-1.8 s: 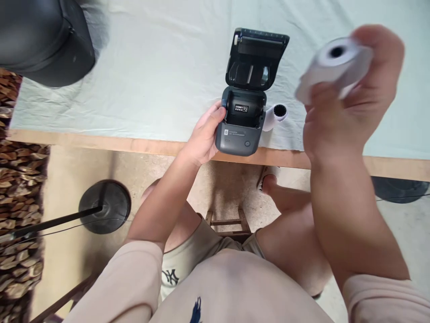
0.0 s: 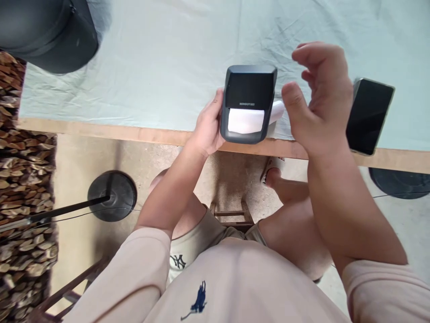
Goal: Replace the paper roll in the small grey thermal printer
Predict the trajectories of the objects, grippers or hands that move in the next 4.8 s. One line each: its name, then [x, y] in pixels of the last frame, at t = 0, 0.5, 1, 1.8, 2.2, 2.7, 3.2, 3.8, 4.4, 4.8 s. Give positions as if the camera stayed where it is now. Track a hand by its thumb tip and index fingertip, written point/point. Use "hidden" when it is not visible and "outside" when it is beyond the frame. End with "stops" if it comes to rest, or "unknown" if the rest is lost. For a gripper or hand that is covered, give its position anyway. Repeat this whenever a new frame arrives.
small grey thermal printer: [247, 106] [249, 108] [254, 110] [237, 93] [239, 93] [238, 93] [238, 94] [249, 107] [252, 98] [252, 98]
white paper roll with wide black core: [276, 111] [276, 111] [276, 111] [276, 111] [276, 111] [279, 107] [293, 101] [306, 92] [266, 120] [261, 114]
white paper roll with narrow core: [250, 107] [248, 110] [259, 106] [300, 101] [322, 99] [329, 95] stops
left hand: [215, 88]/[239, 80] [221, 84]/[244, 88] [242, 91]/[252, 93] [213, 70]/[236, 85] [217, 75]/[240, 84] [209, 71]/[240, 91] [218, 77]/[239, 89] [245, 85]/[242, 93] [277, 135]/[274, 119] [286, 125]/[250, 107]
right hand: [274, 96]/[275, 67] [261, 95]/[282, 64] [261, 112]/[263, 100] unknown

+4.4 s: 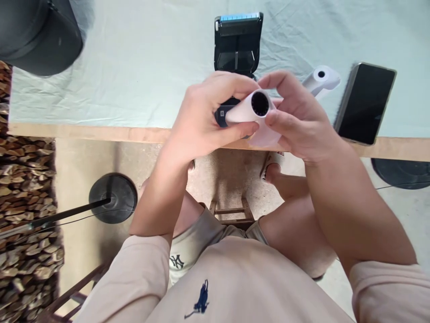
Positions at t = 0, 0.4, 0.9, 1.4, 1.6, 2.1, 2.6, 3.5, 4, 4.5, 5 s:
small grey thermal printer: [235, 90] [235, 90] [235, 90] [235, 90] [235, 90] [235, 90] [236, 103] [239, 99] [243, 106] [248, 106] [239, 107]
white paper roll with wide black core: [250, 109] [244, 104] [238, 92] [254, 73] [248, 66] [276, 60] [250, 83] [242, 86] [243, 98] [249, 109] [245, 110]
left hand: [267, 127]/[264, 111] [276, 116]/[238, 99] [252, 75]/[243, 74] [248, 51]/[256, 70] [236, 36]/[244, 62] [233, 1]/[251, 73] [241, 95]/[225, 110] [224, 67]/[236, 87] [235, 77]/[236, 89] [246, 117]/[238, 94] [231, 89]/[237, 90]
right hand: [255, 102]/[254, 98] [258, 102]/[261, 113] [235, 123]/[245, 108] [260, 98]/[262, 91] [258, 95]/[261, 84] [278, 89]/[284, 84] [253, 99]/[256, 87] [252, 95]/[242, 102] [249, 103]/[245, 106] unknown

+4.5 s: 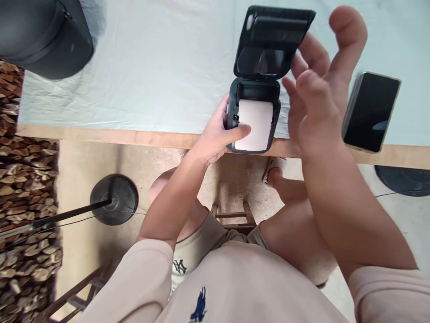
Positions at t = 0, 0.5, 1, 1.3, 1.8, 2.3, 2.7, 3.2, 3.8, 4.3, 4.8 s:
small grey thermal printer: [255, 112] [247, 113] [245, 110] [249, 111] [256, 117] [241, 103] [240, 101] [241, 103] [247, 103] [252, 113] [257, 114]
white paper roll with wide black core: [255, 115] [253, 116] [251, 117] [249, 118] [262, 114] [325, 71] [308, 86] [287, 107] stops
white paper roll with narrow core: [331, 88] [331, 88] [331, 88] [331, 88] [331, 88] [331, 88] [331, 88] [331, 88] [383, 47] [259, 98] [257, 113]
left hand: [253, 123]/[244, 100] [240, 96]/[244, 96] [210, 93]/[232, 92] [214, 86]/[242, 92] [244, 96]/[250, 102] [208, 84]/[237, 86] [207, 81]/[237, 90] [209, 81]/[240, 92] [219, 87]/[244, 90] [233, 89]/[242, 91] [259, 123]/[248, 99]

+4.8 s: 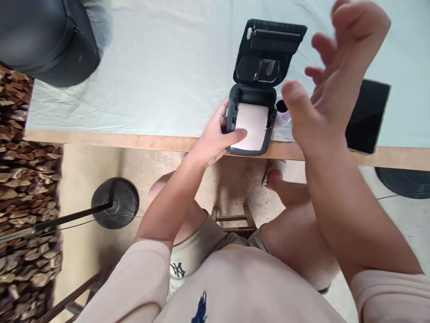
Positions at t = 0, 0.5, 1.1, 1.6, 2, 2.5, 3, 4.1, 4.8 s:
small grey thermal printer: [251, 118] [239, 116] [244, 116] [246, 117] [250, 122] [244, 115] [243, 113] [245, 115] [245, 116]
white paper roll with wide black core: [282, 110] [282, 110] [282, 110] [282, 110] [282, 110] [282, 110] [282, 110] hidden [245, 117]
white paper roll with narrow core: [252, 117] hidden hidden [246, 119] [253, 117] [361, 60] [314, 95] hidden [324, 96]
left hand: [254, 127]/[244, 103] [226, 97]/[239, 101] [210, 96]/[238, 92] [220, 99]/[241, 97] [233, 101]/[241, 97] [216, 95]/[236, 98] [215, 93]/[231, 89] [219, 98]/[234, 90] [244, 112]/[239, 101]
right hand: [280, 86]/[294, 40] [250, 120]/[244, 91] [257, 117]/[258, 87] [258, 102]/[271, 89] [254, 117]/[257, 107] [344, 65]/[337, 49] [304, 106]/[317, 81] unknown

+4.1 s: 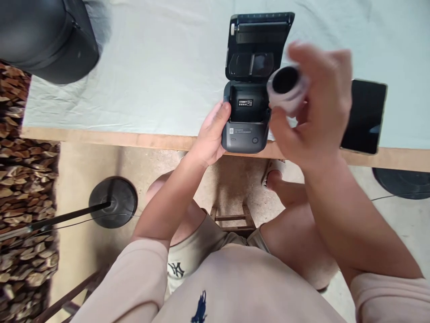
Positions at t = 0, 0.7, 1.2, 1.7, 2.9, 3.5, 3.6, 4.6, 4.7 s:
small grey thermal printer: [247, 115] [247, 116] [246, 118] [245, 117] [247, 118] [247, 114] [246, 114] [246, 122] [248, 124]
white paper roll with wide black core: hidden [248, 116] hidden hidden [260, 117] [296, 110] [282, 114] hidden hidden
white paper roll with narrow core: hidden [325, 96] [325, 96] [325, 96] [325, 96] [325, 96] [325, 96] [260, 106] [259, 111]
left hand: [220, 97]/[236, 89] [246, 112]/[241, 100] [239, 105]/[242, 100] [207, 96]/[233, 100] [237, 101]/[243, 98] [226, 97]/[240, 102] [225, 100]/[237, 105] [237, 103]/[243, 98] [238, 103]/[242, 95]

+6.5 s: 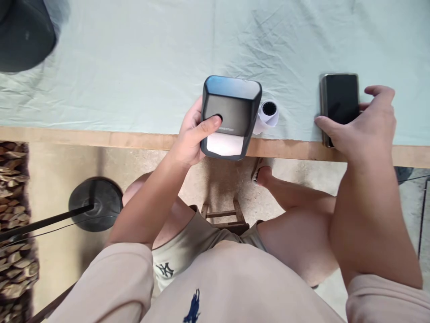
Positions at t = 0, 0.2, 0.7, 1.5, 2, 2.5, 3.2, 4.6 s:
small grey thermal printer: [229, 118] [228, 117] [228, 117] [221, 111] [230, 118] [229, 119] [228, 113] [230, 112]
white paper roll with wide black core: [267, 116] [267, 116] [267, 116] [267, 116] [267, 116] [267, 116] [267, 116] [291, 73]
white paper roll with narrow core: hidden hidden hidden hidden [231, 108] [256, 85] [293, 95] hidden
left hand: [223, 106]/[224, 107] [225, 107]/[225, 106] [225, 105]/[225, 98] [195, 97]/[210, 99] [199, 92]/[221, 94] [206, 96]/[223, 97] [197, 89]/[218, 85] [201, 88]/[220, 87]
right hand: [318, 108]/[359, 92] [309, 116]/[356, 88] [263, 131]/[278, 85] [230, 118]/[224, 68] [250, 105]/[239, 97] [270, 106]/[256, 67] [290, 108]/[297, 78] [272, 99]/[307, 54]

